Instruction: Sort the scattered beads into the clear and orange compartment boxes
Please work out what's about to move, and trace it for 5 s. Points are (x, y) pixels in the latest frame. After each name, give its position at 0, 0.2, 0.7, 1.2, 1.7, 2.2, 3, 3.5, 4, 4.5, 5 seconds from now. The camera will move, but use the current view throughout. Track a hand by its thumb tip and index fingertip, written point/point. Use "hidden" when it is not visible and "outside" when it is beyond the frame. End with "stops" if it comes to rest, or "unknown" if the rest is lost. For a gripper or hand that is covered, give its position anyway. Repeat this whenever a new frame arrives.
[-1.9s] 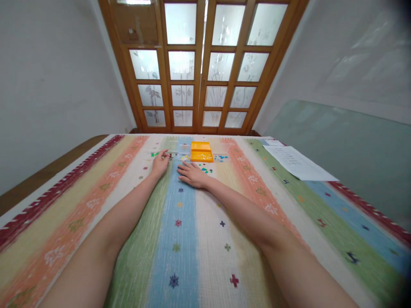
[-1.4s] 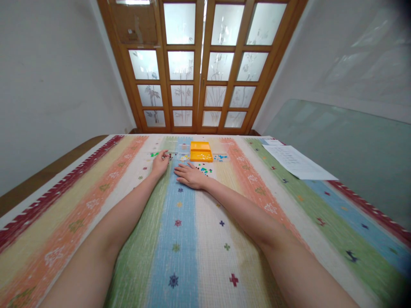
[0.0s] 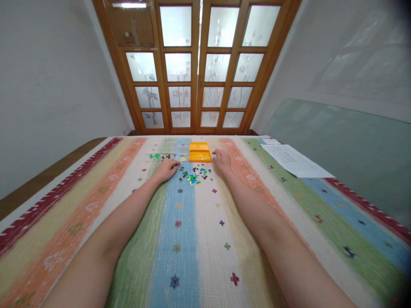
small green bead: hidden hidden hidden hidden hidden hidden hidden hidden (173, 159) (157, 153) (154, 152)
left hand: (177, 167)/(181, 166) (179, 169)/(184, 167) (181, 171)/(187, 170) (181, 171)/(188, 170) (180, 171)/(189, 171) (171, 162)/(180, 157) (173, 165)/(179, 162) (179, 170)/(182, 170) (174, 163)/(176, 162) (157, 153)/(158, 153) (153, 155)/(153, 152)
right hand: (218, 150)/(213, 154) (214, 151)/(210, 156) (210, 152)/(207, 158) (207, 153)/(205, 159) (207, 154)/(205, 159) stops

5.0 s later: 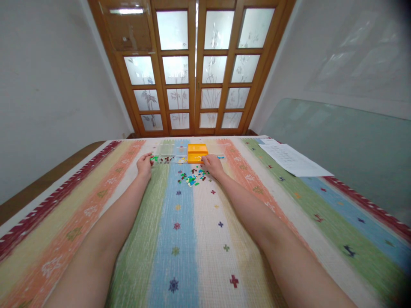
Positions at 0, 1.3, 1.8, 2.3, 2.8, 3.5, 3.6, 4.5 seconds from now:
left hand: (151, 157)/(152, 154) (159, 160)/(161, 156) (164, 161)/(168, 160) (176, 169)/(180, 170) (179, 171)/(183, 172) (180, 174)/(185, 173) (181, 174)/(185, 174) (178, 168)/(178, 169)
right hand: (203, 157)/(202, 162) (181, 177)/(178, 176) (183, 173)/(180, 171) (207, 152)/(202, 152) (216, 150)/(210, 152) (213, 152)/(209, 155) (212, 152)/(208, 155) (201, 156)/(200, 161)

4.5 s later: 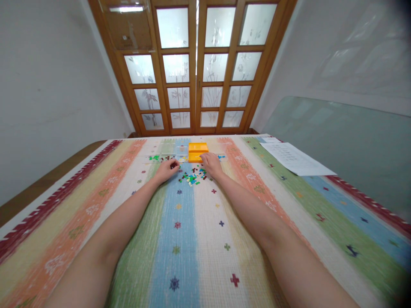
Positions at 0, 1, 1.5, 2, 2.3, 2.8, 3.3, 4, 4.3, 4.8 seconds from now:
small dark bead: hidden hidden hidden hidden hidden hidden (194, 162) (194, 161) (188, 160) (174, 154)
left hand: (179, 168)/(179, 168) (148, 159)/(150, 156) (154, 162)/(154, 163) (154, 166)/(153, 167) (155, 165)/(154, 167) (153, 165)/(153, 165) (149, 158)/(149, 157) (166, 163)/(168, 163) stops
right hand: (202, 156)/(201, 160) (201, 157)/(200, 160) (200, 157)/(199, 161) (196, 161)/(196, 165) (196, 170)/(192, 169) (193, 170)/(193, 171) (195, 165)/(194, 165) (196, 165)/(194, 164) (190, 162)/(187, 161) (176, 155)/(175, 156)

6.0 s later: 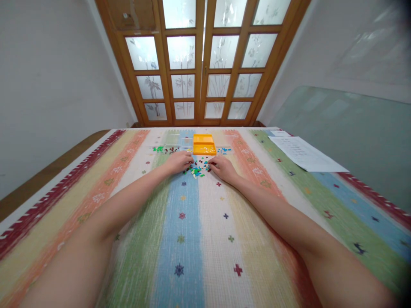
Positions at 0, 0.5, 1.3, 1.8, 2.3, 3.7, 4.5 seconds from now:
small blue bead: hidden hidden hidden hidden hidden (201, 170) (227, 146)
left hand: (191, 164)/(193, 165) (194, 166)/(194, 168) (193, 150)/(194, 151) (196, 146)/(196, 147) (195, 147)/(196, 147) (186, 162)/(188, 163) (187, 163)/(188, 164)
right hand: (210, 165)/(208, 166) (210, 165)/(208, 166) (210, 164)/(208, 165) (211, 164)/(209, 165) (211, 165)/(209, 165) (202, 171)/(202, 173) (230, 146)/(228, 147)

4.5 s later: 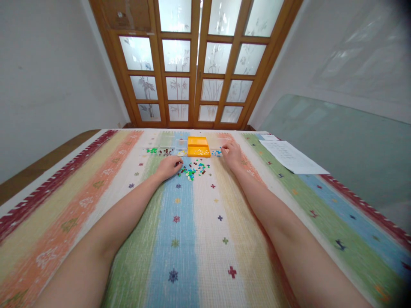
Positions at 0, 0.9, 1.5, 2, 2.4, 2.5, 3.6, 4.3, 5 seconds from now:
left hand: (181, 165)/(183, 166) (186, 174)/(188, 175) (186, 176)/(187, 177) (158, 149)/(158, 149) (164, 150)/(165, 150) (171, 150)/(172, 149) (188, 149)/(189, 149) (189, 164)/(190, 165) (182, 158)/(184, 159)
right hand: (223, 148)/(222, 150) (224, 150)/(223, 151) (219, 152)/(217, 153) (216, 154)/(215, 155) (214, 155)/(213, 156) stops

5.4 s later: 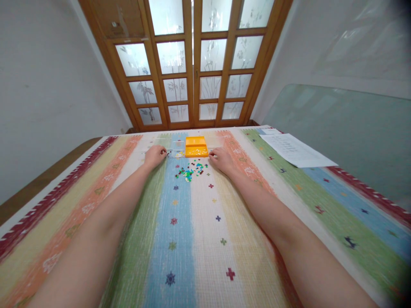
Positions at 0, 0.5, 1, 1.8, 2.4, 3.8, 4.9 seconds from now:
small green bead: hidden hidden hidden (178, 171) (152, 149) hidden hidden
left hand: (165, 153)/(166, 154) (168, 152)/(168, 152) (175, 173)/(177, 173) (176, 175)/(178, 176) (150, 150)/(152, 150) (172, 165)/(173, 166) (174, 166)/(174, 168)
right hand: (211, 156)/(209, 157) (210, 156)/(210, 157) (210, 156)/(209, 158) (210, 156)/(210, 157) (211, 156)/(210, 158) (204, 168)/(200, 168) (224, 151)/(222, 150)

